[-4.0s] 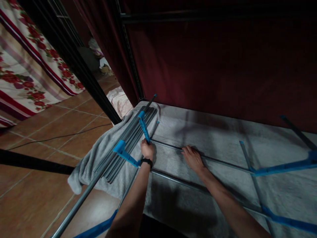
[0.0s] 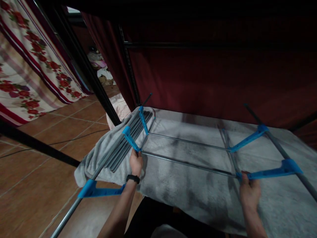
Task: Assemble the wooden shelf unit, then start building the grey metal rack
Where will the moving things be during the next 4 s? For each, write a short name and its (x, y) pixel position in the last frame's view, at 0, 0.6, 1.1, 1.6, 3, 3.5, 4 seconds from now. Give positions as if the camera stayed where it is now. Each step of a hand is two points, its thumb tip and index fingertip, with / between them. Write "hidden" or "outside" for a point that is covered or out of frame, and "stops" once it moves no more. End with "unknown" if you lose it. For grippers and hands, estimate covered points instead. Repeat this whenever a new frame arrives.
grey metal rack frame with blue brackets: (184, 164) (186, 152) (190, 154) stops
left hand: (139, 153)/(140, 150) (145, 144)/(146, 140) (148, 145)/(149, 143) (152, 150)/(151, 145) unknown
right hand: (243, 175)/(244, 174) (240, 162)/(240, 164) (243, 165)/(244, 167) (215, 178)/(217, 171) (208, 178)/(207, 170) stops

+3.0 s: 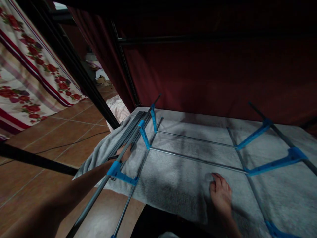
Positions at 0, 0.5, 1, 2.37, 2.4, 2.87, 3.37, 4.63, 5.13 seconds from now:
grey metal rod: hidden hidden (141, 99) (183, 166) (184, 166) (187, 165) (190, 159) (152, 153) (150, 156)
right hand: (214, 184)/(212, 175) (214, 184)/(212, 175) (214, 183)/(212, 175) (223, 174)/(223, 169) (223, 173)/(224, 168) (235, 160)/(234, 159) (240, 153)/(238, 155) (249, 172)/(252, 173) (252, 175)/(251, 177)

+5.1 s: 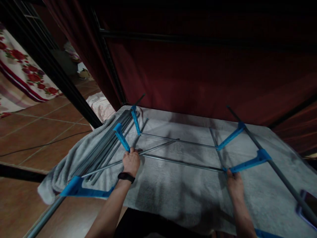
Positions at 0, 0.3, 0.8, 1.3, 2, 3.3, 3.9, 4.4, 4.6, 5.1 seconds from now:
grey metal rod: (134, 157) (130, 166) (147, 177) (164, 180) (168, 174) (178, 146) (175, 137) (175, 129) (177, 129) (179, 124)
left hand: (134, 155)/(136, 156) (131, 163)/(135, 159) (143, 177)/(148, 168) (158, 180)/(163, 172) (172, 178)/(175, 177) (183, 146)/(182, 144) (184, 138)/(183, 135) (183, 131)/(187, 129) (182, 132)/(188, 129) (187, 128)/(192, 126)
right hand: (228, 171)/(228, 173) (229, 176)/(231, 178) (213, 179)/(214, 176) (210, 179)/(208, 175) (216, 170)/(215, 168) (228, 133)/(227, 132) (231, 134)/(229, 134) (238, 139)/(238, 133) stops

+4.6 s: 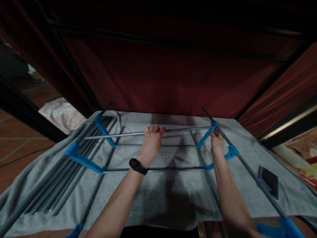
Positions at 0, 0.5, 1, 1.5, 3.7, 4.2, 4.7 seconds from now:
grey metal rod: (154, 132) (156, 127) (153, 124) (154, 124) (158, 126) stops
left hand: (159, 135)/(166, 131) (163, 130)/(169, 127) (163, 128)/(169, 124) (162, 128)/(169, 125) (104, 118)/(105, 120) unknown
right hand: (211, 133)/(211, 130) (212, 133)/(212, 130) (211, 132)/(211, 125) (210, 132)/(210, 126) (125, 127)/(120, 125) (120, 129)/(122, 127) (119, 129)/(122, 129)

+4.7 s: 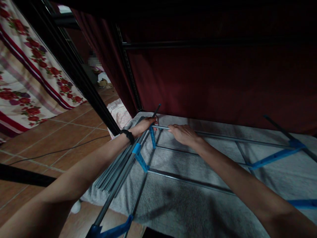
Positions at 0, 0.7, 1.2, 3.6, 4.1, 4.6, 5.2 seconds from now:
grey metal rod: (213, 136) (208, 133) (207, 133) (206, 134) (207, 134) (208, 134) (214, 135)
right hand: (169, 132)/(170, 132) (189, 126)/(186, 117) unknown

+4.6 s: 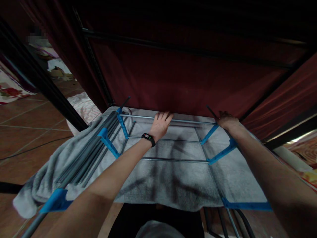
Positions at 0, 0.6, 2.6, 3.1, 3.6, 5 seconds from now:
grey metal rod: hidden hidden hidden hidden (136, 99) (152, 159)
left hand: (169, 124)/(174, 116) (140, 170)/(139, 160) unknown
right hand: (216, 117)/(220, 114) (173, 180)/(168, 172) (173, 185)/(168, 175) (174, 184)/(169, 174) (175, 184)/(170, 174) (194, 164)/(191, 160)

